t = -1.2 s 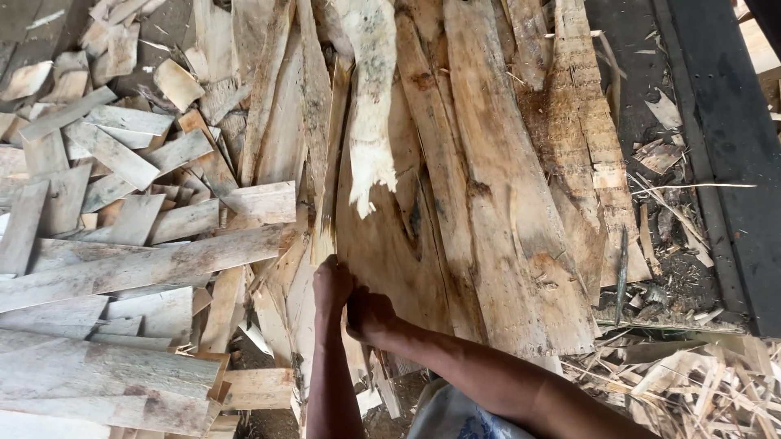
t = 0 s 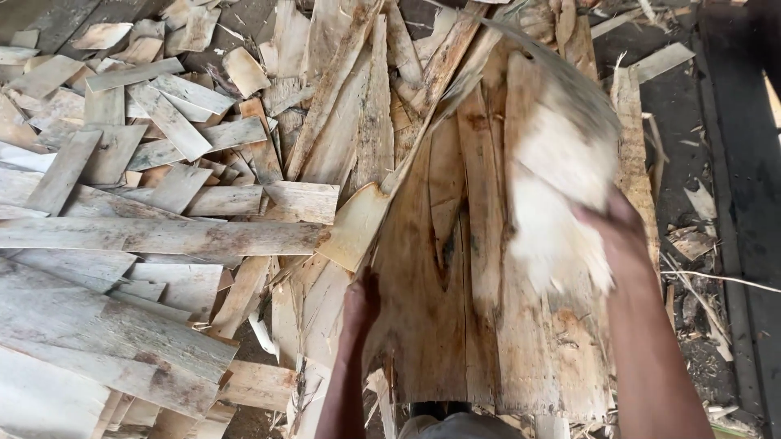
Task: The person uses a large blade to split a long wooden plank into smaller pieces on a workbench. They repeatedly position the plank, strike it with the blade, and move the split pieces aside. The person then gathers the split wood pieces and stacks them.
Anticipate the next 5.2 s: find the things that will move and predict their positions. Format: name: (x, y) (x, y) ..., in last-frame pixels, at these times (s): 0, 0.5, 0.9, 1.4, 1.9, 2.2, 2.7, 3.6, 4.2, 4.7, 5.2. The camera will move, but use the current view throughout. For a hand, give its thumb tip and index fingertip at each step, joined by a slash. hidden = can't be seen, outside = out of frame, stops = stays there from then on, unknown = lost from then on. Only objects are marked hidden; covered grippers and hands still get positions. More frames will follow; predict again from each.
pale curved veneer strip with ragged end: (567, 140) (570, 203) (572, 236) (592, 223) (631, 229) (651, 233) stops
rough tan veneer sheet: (403, 159) (370, 175) (351, 177) (363, 193) stops
broad orange-brown veneer sheet: (409, 232) (399, 233) (405, 232) (409, 227) (407, 229) (407, 232) (407, 244) (418, 224) (425, 247) stops
forked veneer sheet with brown streaks: (483, 213) (483, 213) (483, 213) (483, 213) (483, 213) (483, 213) (483, 213) (483, 213) (483, 213) (480, 228) (454, 225)
wide beige veneer sheet with dark knot: (543, 305) (543, 305) (543, 305) (543, 305) (543, 305) (543, 305) (592, 294) outside outside (778, 352) (656, 316)
left hand: (374, 275)/(375, 273) (361, 277)/(354, 271) (369, 271)/(369, 270) (349, 256)/(365, 252) (365, 291)/(362, 289) (369, 294)/(361, 284) (365, 290)/(355, 280) (386, 301)/(364, 284) (591, 254)/(613, 248) (521, 299)/(477, 289) (480, 322)/(476, 319)

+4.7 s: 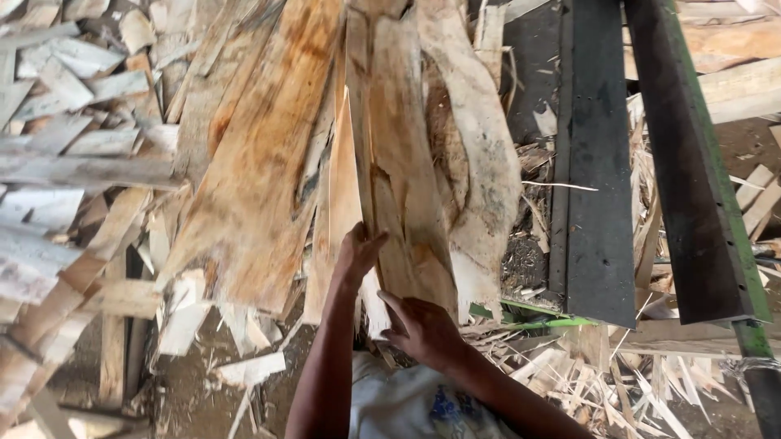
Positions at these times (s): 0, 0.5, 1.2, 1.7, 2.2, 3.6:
forked veneer sheet with brown streaks: (372, 171) (362, 174) (365, 184) (368, 175) (369, 201) (329, 185)
wide beige veneer sheet with dark knot: (412, 183) (391, 179) (380, 186) (366, 182) (452, 178) (462, 197)
left hand: (384, 222)/(359, 220) (362, 250)/(366, 250) (357, 246)/(372, 244) (370, 242)/(380, 251) (335, 252)/(342, 253) (430, 265)/(446, 266)
right hand: (382, 333)/(382, 287) (443, 292)/(469, 270) (447, 277)/(465, 262) (378, 302)/(401, 244) (586, 291)/(578, 276) (463, 301)/(476, 283)

